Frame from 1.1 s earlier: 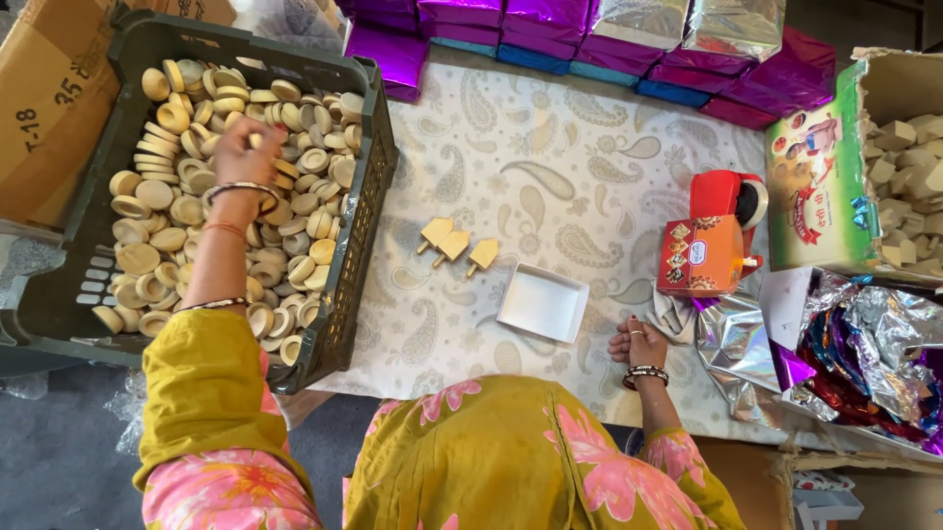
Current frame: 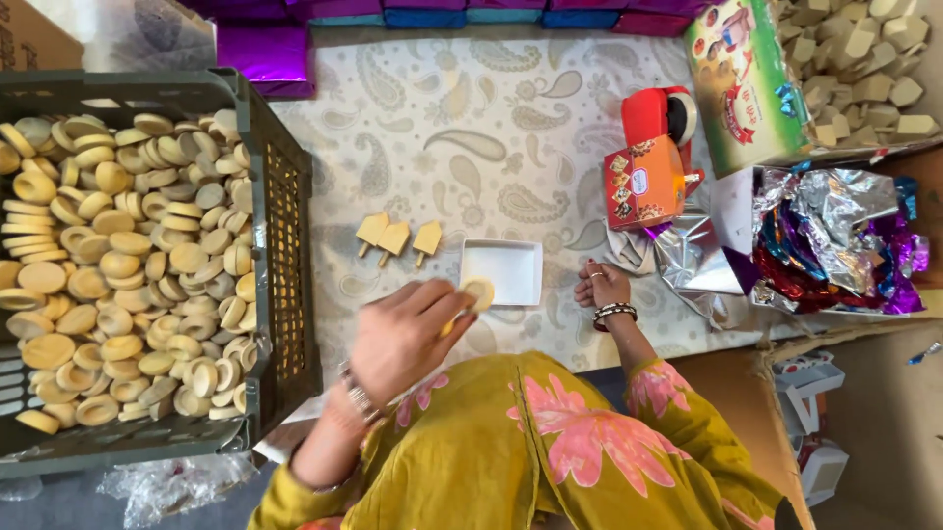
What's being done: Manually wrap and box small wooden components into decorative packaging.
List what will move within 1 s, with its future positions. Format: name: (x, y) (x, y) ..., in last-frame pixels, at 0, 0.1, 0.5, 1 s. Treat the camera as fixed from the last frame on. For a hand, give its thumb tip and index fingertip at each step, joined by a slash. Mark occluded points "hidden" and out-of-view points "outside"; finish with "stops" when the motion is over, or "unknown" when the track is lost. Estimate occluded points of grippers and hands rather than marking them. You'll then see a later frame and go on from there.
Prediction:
small round wooden discs: (474, 296) (484, 285) (504, 294) (504, 287)
left hand: (472, 317)/(466, 303) (481, 301)/(478, 290) (508, 296)/(505, 287) (503, 299)/(503, 286)
right hand: (590, 262)/(582, 276) (586, 262)/(579, 270) (520, 298)/(515, 283) (516, 296)/(519, 287)

